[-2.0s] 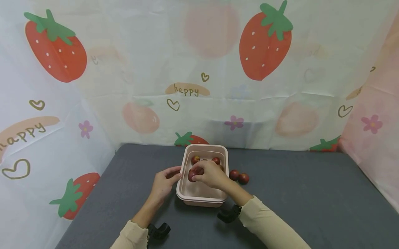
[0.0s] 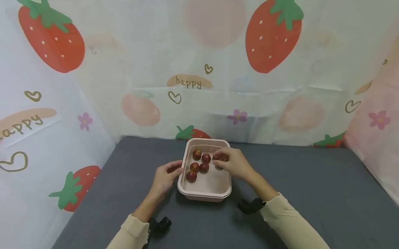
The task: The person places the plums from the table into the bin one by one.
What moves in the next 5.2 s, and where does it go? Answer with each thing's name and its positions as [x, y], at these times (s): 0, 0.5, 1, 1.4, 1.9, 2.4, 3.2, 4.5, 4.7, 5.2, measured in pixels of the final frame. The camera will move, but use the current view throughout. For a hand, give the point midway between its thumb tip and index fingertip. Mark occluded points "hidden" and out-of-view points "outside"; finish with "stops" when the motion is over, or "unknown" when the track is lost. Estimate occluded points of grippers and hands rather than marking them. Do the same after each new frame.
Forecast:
red and yellow plum: hidden hidden [245, 173] [245, 174] [245, 174] [245, 174] [245, 176] [246, 165] [245, 163] [238, 159]
right hand: [210, 157] [234, 161] [239, 166] [239, 168] [239, 168] [239, 168] [241, 169] [241, 160] [239, 159] [232, 156]

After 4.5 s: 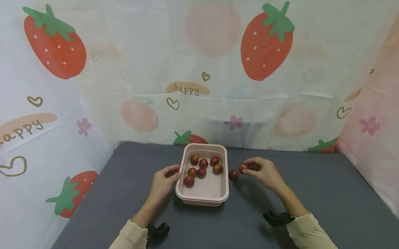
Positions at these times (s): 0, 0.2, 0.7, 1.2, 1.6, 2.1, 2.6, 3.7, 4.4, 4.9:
red and yellow plum: [243, 169] [241, 167] [235, 163] [225, 162] [218, 164] [209, 167] [204, 170] [198, 176] [210, 193] [210, 193]
right hand: [238, 165] [236, 163] [229, 160] [221, 158] [214, 159] [205, 164] [200, 166] [195, 173] [203, 161] [225, 159]

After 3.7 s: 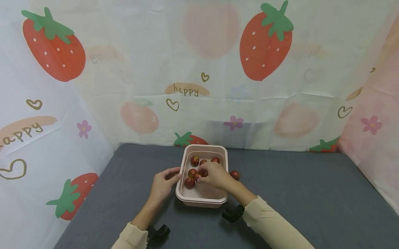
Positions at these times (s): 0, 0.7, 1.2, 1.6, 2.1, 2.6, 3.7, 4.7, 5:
red and yellow plum: [198, 178] [210, 195] stops
red and yellow plum: [234, 176] [234, 176] [234, 176] [234, 175] [234, 175] [234, 176] [237, 174] [233, 164] [229, 162]
right hand: [195, 174] [203, 162] [225, 159] [229, 170] [228, 171] [228, 171] [231, 169] [228, 160] [224, 158]

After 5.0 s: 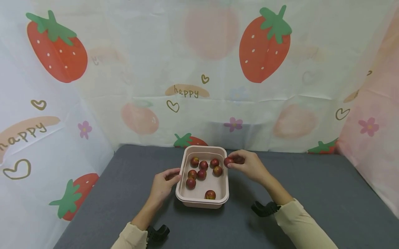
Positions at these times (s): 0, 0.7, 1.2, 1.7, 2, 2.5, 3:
red and yellow plum: [229, 163] [217, 164] [211, 166] [210, 169] [210, 172] [213, 180] [213, 180]
right hand: [224, 159] [211, 160] [206, 164] [205, 168] stops

